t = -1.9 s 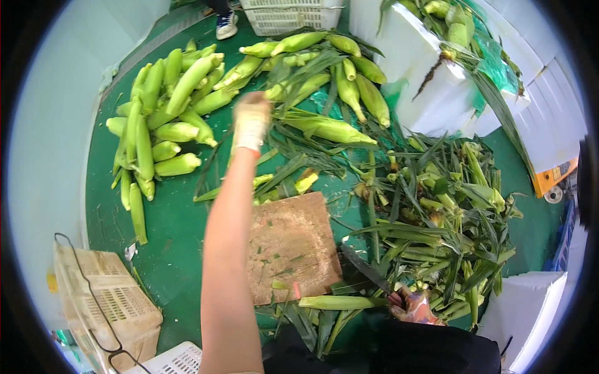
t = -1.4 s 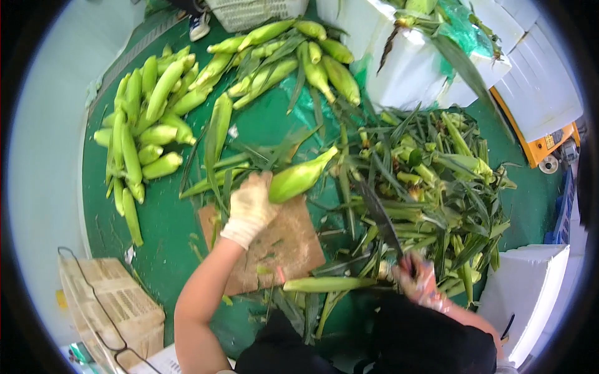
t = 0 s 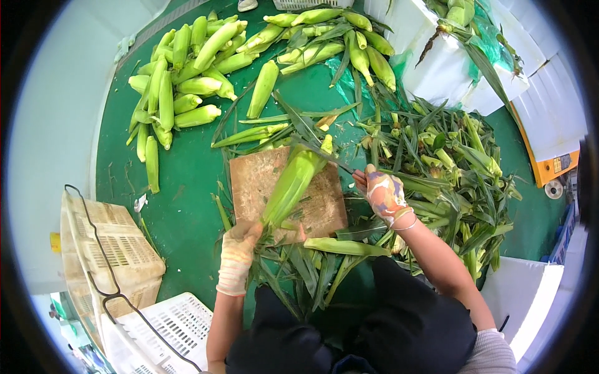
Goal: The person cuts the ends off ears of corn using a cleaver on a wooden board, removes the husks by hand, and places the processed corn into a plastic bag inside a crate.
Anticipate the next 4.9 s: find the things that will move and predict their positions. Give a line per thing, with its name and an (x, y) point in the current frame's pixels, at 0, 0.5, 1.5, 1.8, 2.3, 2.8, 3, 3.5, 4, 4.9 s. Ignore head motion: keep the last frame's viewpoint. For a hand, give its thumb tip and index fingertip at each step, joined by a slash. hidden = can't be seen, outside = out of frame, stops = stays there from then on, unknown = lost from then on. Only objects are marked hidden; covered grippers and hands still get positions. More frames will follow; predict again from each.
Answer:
cleaver with wooden handle: (329, 157) (328, 166) (341, 80) (321, 162) (325, 171) (378, 170) stops
green ear of corn: (293, 185) (322, 200) (267, 184) (276, 188) (263, 202) (296, 215) (311, 215) (237, 191) (279, 191) (289, 210)
left hand: (260, 230)/(261, 230) (327, 183)/(303, 170) (273, 189)/(266, 174) (284, 195)/(273, 185) (278, 207)/(268, 189) (278, 213)/(304, 184) (300, 200)/(307, 178) (193, 169)/(220, 158) (281, 159)/(267, 151) (260, 188)/(303, 204)
right hand: (361, 176)/(365, 180) (343, 194)/(350, 188) (335, 165)/(343, 155) (332, 200)/(336, 190) (341, 208)/(346, 193) (306, 210)/(313, 176) (306, 188)/(304, 186) (449, 171)/(462, 158) (304, 239)/(317, 206) (306, 164)/(304, 133)

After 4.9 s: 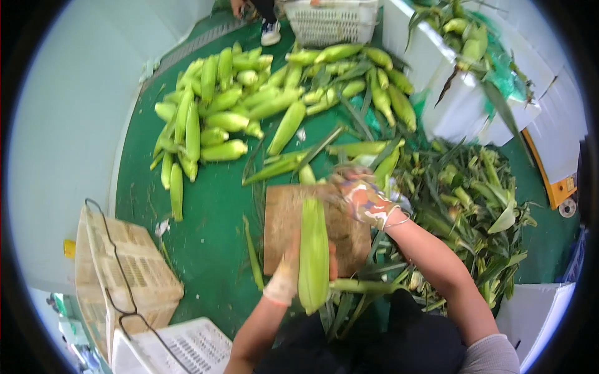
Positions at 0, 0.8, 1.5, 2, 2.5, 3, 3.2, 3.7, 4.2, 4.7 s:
cleaver with wooden handle: (399, 202) (392, 208) (424, 223) (316, 258) (343, 168) (389, 204) (389, 203) (360, 206) (391, 209) (385, 199)
green ear of corn: (314, 252) (280, 114) stops
green ear of corn: (342, 93) (343, 94) (340, 179) (325, 240) (313, 247) (320, 227) (325, 218) (312, 229) (278, 253) (294, 267)
slender husk shoot: hidden hidden hidden hidden hidden hidden (354, 211) (324, 204) (324, 204) (377, 183)
left hand: (287, 232)/(327, 246) (316, 106)/(314, 94) (337, 217)/(334, 213) (294, 286)/(285, 270) (316, 248)/(312, 234) (332, 241)/(315, 211) (332, 236)/(318, 208) (294, 240)/(287, 224) (254, 234)/(287, 218) (276, 248)/(320, 255)
right hand: (331, 208)/(329, 177) (388, 250)/(401, 237) (423, 256)/(427, 254) (351, 278)/(358, 266) (361, 228)/(373, 233) (397, 238)/(400, 242) (399, 237)/(404, 245) (366, 238)/(369, 239) (396, 250)/(405, 255) (389, 230)/(395, 227)

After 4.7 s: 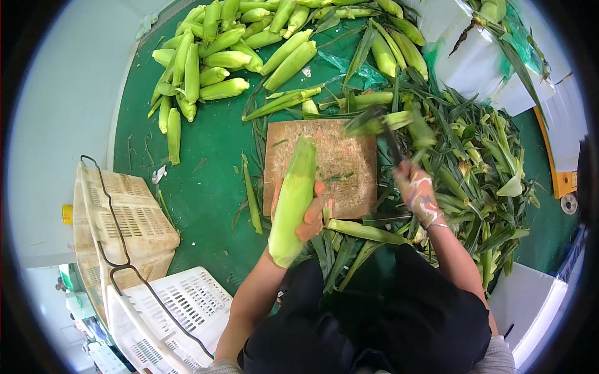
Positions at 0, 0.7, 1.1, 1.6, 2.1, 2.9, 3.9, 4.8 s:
cleaver with wooden handle: (392, 142) (351, 163) (371, 109) (355, 163) stops
green ear of corn: (294, 201) (321, 185) (311, 179) (322, 187) (331, 191) (344, 191) (349, 201) (343, 214)
left hand: (275, 181)/(323, 190) (325, 202)/(306, 185) (322, 198)/(307, 167) (330, 197)/(320, 170) (345, 208)/(333, 176) (326, 167)/(333, 169) (348, 223)/(344, 186) (337, 237)/(337, 193)
right hand: (396, 174)/(402, 174) (368, 194)/(369, 189) (381, 187)/(392, 184) (373, 202)/(383, 193) (354, 185)/(352, 195) (382, 201)/(375, 209) (400, 183)/(404, 172) (389, 177)/(380, 161)

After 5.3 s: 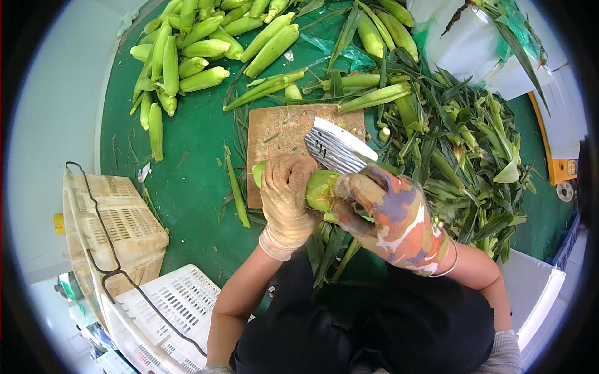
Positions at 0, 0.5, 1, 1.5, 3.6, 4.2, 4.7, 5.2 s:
cleaver with wooden handle: (341, 150) (341, 150) (341, 150) (341, 150) (341, 150) (341, 150) (341, 150) (365, 122)
green ear of corn: (309, 185) (329, 178) (314, 214) (325, 201) (315, 172) (324, 202) (321, 135) hidden
long corn husk leaf: hidden hidden hidden hidden (404, 165) (471, 146) stops
left hand: (322, 192)/(315, 164) (334, 192)/(325, 172) (308, 175)/(325, 175) (316, 179)/(309, 162) (278, 163)/(324, 152) (304, 171)/(347, 197) (297, 98)/(328, 119) (339, 9)/(335, 10)
right hand: (341, 213)/(346, 195) (351, 208)/(358, 195) (430, 138)/(428, 127) (345, 163)/(351, 158) (413, 183)/(411, 174) (346, 152)/(342, 142) (374, 96)/(380, 91) (371, 201)/(378, 189)

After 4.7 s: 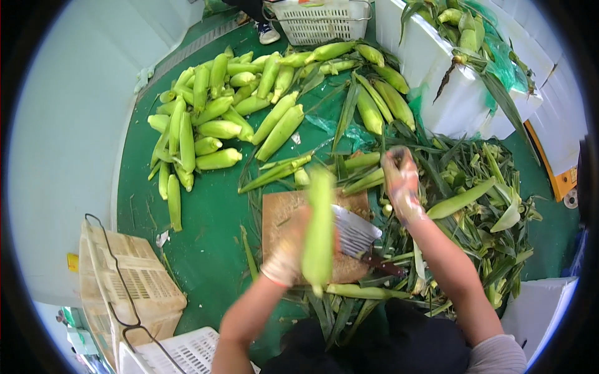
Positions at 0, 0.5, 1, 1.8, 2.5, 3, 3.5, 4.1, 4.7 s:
cleaver with wooden handle: (356, 234) (347, 236) (366, 197) (344, 221) (356, 173) (349, 210) (336, 212) (342, 208) (329, 220)
green ear of corn: (369, 110) (369, 110) (343, 95) (302, 256) (289, 270) (277, 266) (292, 237) (279, 264) (296, 264)
left hand: (294, 201)/(324, 212) (328, 91)/(324, 92) (348, 112)/(339, 110) (298, 285)/(287, 259) (308, 246)/(296, 253) (286, 245)/(280, 231) (270, 245)/(257, 230) (242, 242)/(246, 243) (295, 274)/(285, 252)
right hand: (366, 180)/(371, 172) (371, 274)/(378, 261) (382, 232)/(380, 239) (361, 257)/(367, 248) (372, 212)/(381, 224) (365, 237)/(371, 237) (347, 243)/(347, 241) (367, 248)/(373, 238) (303, 270)/(298, 251)

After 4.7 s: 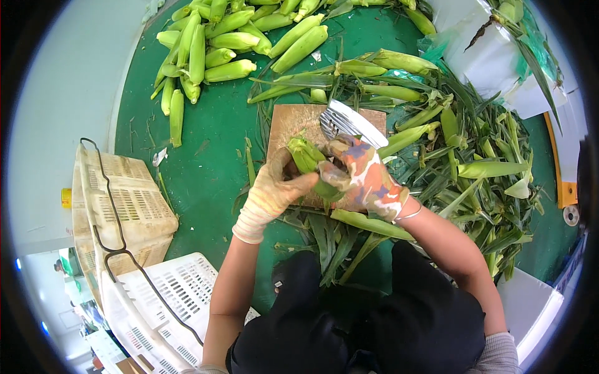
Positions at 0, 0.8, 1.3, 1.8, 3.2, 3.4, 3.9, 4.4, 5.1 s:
cleaver with wooden handle: (354, 126) (354, 126) (354, 126) (354, 126) (354, 142) (358, 166) (482, 176) (431, 85) (365, 140)
green ear of corn: (314, 168) (276, 153) (328, 190) (318, 194) hidden hidden hidden hidden hidden
green ear of corn: (404, 62) (404, 62) (404, 62) (404, 62) (404, 62) (388, 72) (395, 83) (317, 162) (324, 172)
left hand: (309, 184)/(301, 158) (228, 138)/(275, 128) (303, 168)/(340, 171) (268, 196)/(336, 159) (308, 2)/(311, 2) (376, 58)/(373, 52) (380, 89)/(372, 80) (284, 189)/(281, 168) (309, 199)/(306, 192)
right hand: (321, 176)/(318, 153) (443, 194)/(449, 161) (352, 105)/(352, 96) (348, 141)/(338, 146) (373, 193)/(376, 172) (387, 208)/(393, 184) (467, 235)/(472, 227) (441, 170)/(448, 169) (378, 173)/(382, 176)

